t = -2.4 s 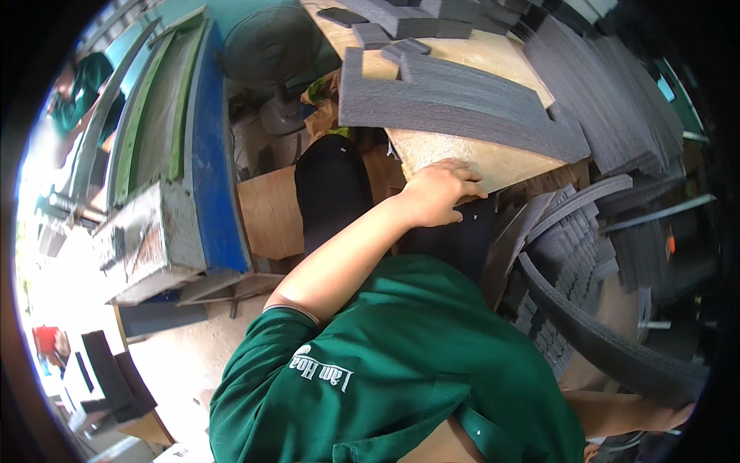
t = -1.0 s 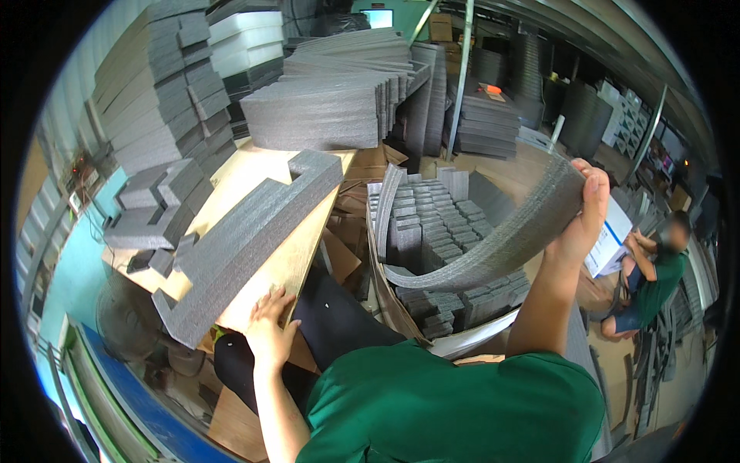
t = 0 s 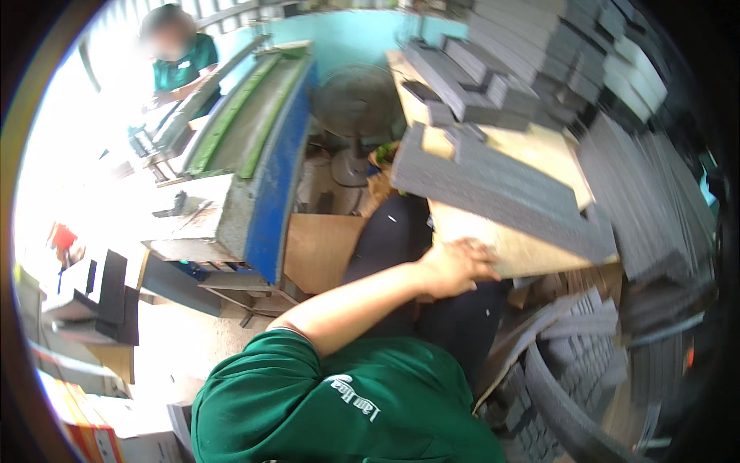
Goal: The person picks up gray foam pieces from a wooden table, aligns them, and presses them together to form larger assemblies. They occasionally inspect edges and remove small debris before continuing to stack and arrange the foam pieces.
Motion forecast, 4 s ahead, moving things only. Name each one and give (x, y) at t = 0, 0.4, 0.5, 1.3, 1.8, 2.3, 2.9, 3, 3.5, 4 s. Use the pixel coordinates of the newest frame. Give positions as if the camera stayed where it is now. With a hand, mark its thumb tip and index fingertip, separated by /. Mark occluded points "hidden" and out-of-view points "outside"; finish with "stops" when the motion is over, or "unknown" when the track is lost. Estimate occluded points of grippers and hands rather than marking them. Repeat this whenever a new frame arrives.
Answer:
long gray foam strip: hidden hidden hidden hidden hidden (471, 222) (468, 109) (359, 112) (366, 23) (229, 83)
left hand: (471, 291)/(495, 277) (476, 289)/(499, 278) (477, 288)/(500, 278) (479, 287)/(501, 275) (482, 292)/(503, 275) (378, 256)/(360, 182) (304, 211)/(289, 194) (306, 199)/(288, 183) (379, 163)/(348, 123) (116, 181)/(88, 182)

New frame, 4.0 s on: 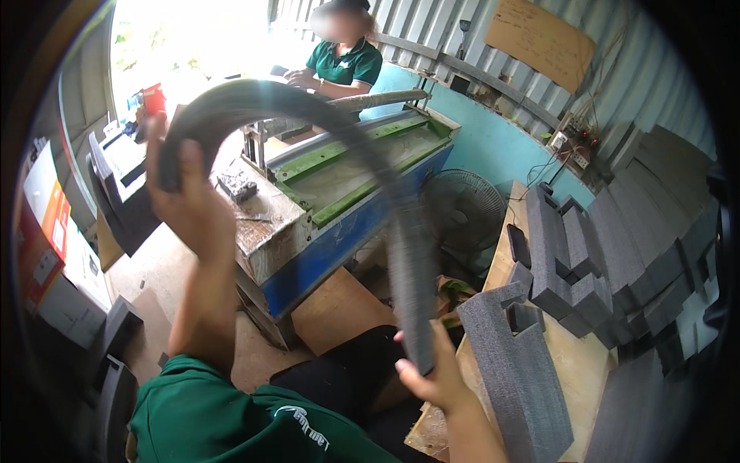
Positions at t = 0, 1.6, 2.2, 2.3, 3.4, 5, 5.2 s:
long gray foam strip: (353, 139) (385, 174) (420, 219) (418, 218) (320, 177) (215, 19) (252, 13)
left hand: (188, 147)/(167, 120) (200, 134)/(167, 99) (225, 100)/(218, 94) (227, 101)/(221, 97) (243, 131)/(247, 115) (129, 73)/(130, 65) (193, 27)/(205, 14)
right hand: (401, 368)/(411, 313) (537, 318)/(550, 302) (514, 318)/(527, 300) (512, 316)/(525, 298) (384, 230)/(394, 209) (356, 157)/(352, 133) (398, 133)/(410, 96)

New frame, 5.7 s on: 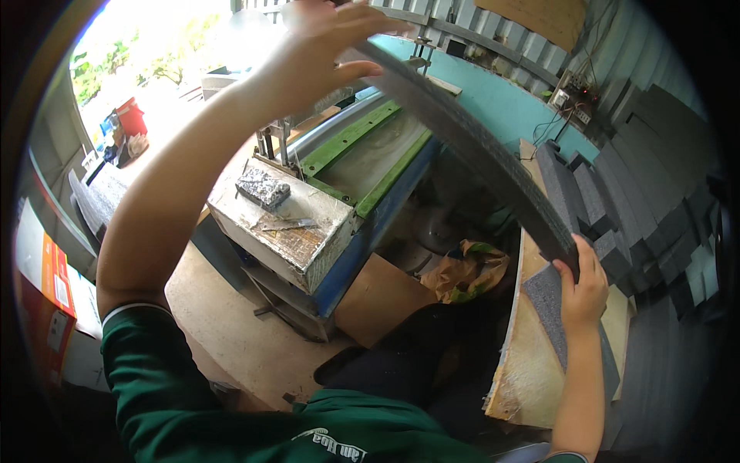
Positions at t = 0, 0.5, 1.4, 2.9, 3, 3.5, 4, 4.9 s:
long gray foam strip: (486, 150) (397, 196) (335, 164) (153, 40) (211, 12) (515, 154) (408, 176) (315, 137)
left hand: (363, 60)/(387, 27) (201, 76)/(200, 61) (238, 131)/(246, 115) (133, 64)/(135, 50) (198, 32)/(200, 12) (409, 96)/(438, 77) (237, 50)/(239, 50) (248, 119)/(251, 114)
right hand: (559, 259)/(572, 234) (497, 260)/(501, 236) (431, 219)/(439, 206) (470, 196)/(455, 179) (501, 189)/(493, 168) (582, 242)/(596, 202) (507, 238)/(501, 200) (415, 200)/(414, 163)

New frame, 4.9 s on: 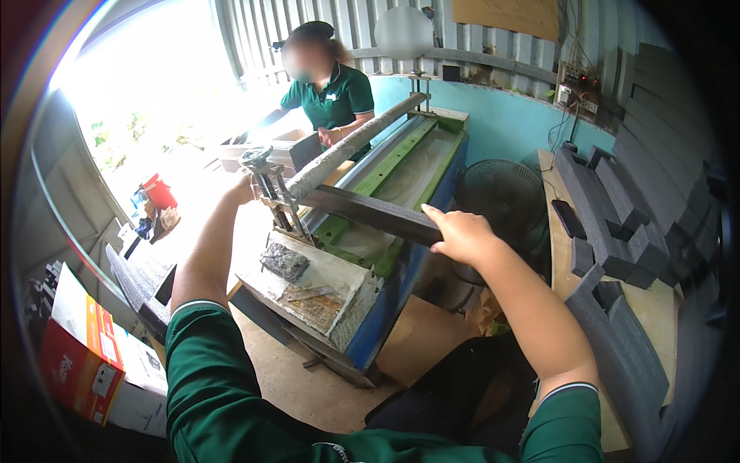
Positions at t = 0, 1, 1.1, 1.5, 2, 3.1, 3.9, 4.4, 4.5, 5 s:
long gray foam strip: (330, 199) (228, 192) (214, 186) (172, 42) outside (641, 229) (649, 339) (608, 383) (603, 375) (592, 361)
notched gray foam panel: (624, 353) (624, 353) (624, 353) (624, 353) (628, 361) (593, 389) (565, 388) stops
left hand: (267, 188)/(269, 183) (156, 208)/(153, 203) (142, 209)/(138, 208) (121, 155)/(116, 143) (370, 88)/(361, 56) (483, 230)/(512, 202) (545, 293)/(591, 281) (528, 335)/(579, 322) (517, 331)/(564, 308) (513, 313)/(519, 280)
right hand: (433, 247)/(426, 209) (328, 212)/(324, 208) (339, 213)/(335, 207) (501, 306)/(498, 286) (609, 393)/(641, 348) (631, 402)/(644, 383) (628, 450)/(653, 433) unknown

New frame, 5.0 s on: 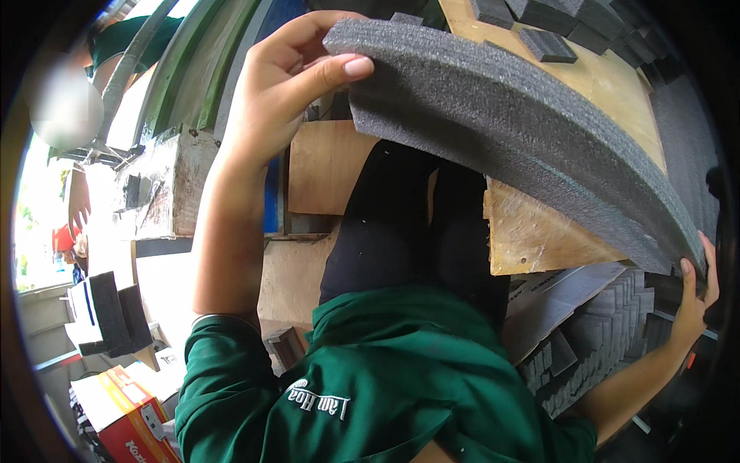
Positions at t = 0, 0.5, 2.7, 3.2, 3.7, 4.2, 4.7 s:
long gray foam strip: (555, 122) (554, 118) (493, 98) (586, 156) (612, 167) (611, 170) (609, 173)
left hand: (351, 66)/(351, 23) (347, 64)/(348, 33) (302, 45)/(301, 18) (279, 49)/(280, 21) (283, 41)/(283, 20) (285, 41)/(287, 17) (285, 41)/(290, 24)

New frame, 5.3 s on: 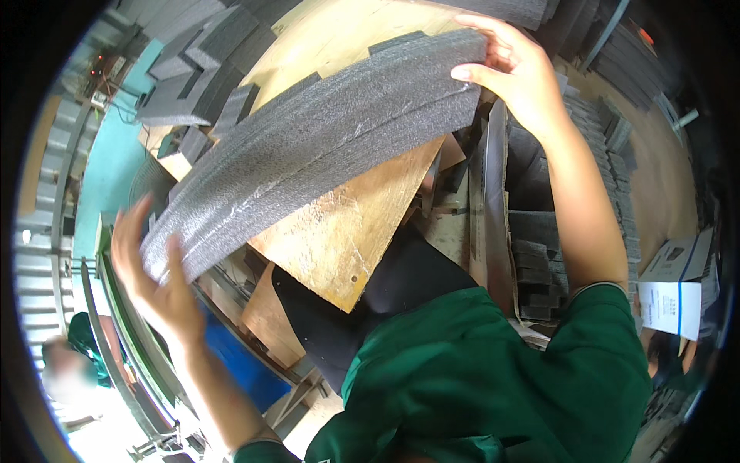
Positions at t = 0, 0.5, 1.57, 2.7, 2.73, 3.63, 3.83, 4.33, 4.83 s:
long gray foam strip: (301, 130) (336, 132) (351, 125) (354, 129) (354, 129) (333, 125) (338, 121) (223, 191) (269, 138)
notched gray foam panel: (330, 168) (352, 168) (348, 170) (357, 166) (357, 166) (350, 167) (359, 164) (353, 154) (312, 164)
left hand: (170, 237)/(145, 210) (365, 125)/(383, 72) (325, 132)/(368, 86) (332, 129)/(365, 86) (331, 129)/(364, 86) (373, 158)/(370, 69) (384, 144)/(363, 68) (351, 165)/(343, 101) (196, 308)/(158, 317)
right hand: (457, 76)/(454, 26) (449, 139)/(451, 84) (454, 140)/(449, 93) (455, 134)/(450, 88) (456, 135)/(450, 90) (466, 113)/(461, 83) (462, 113)/(466, 47) (441, 99)/(403, 47) (423, 64)/(388, 20)

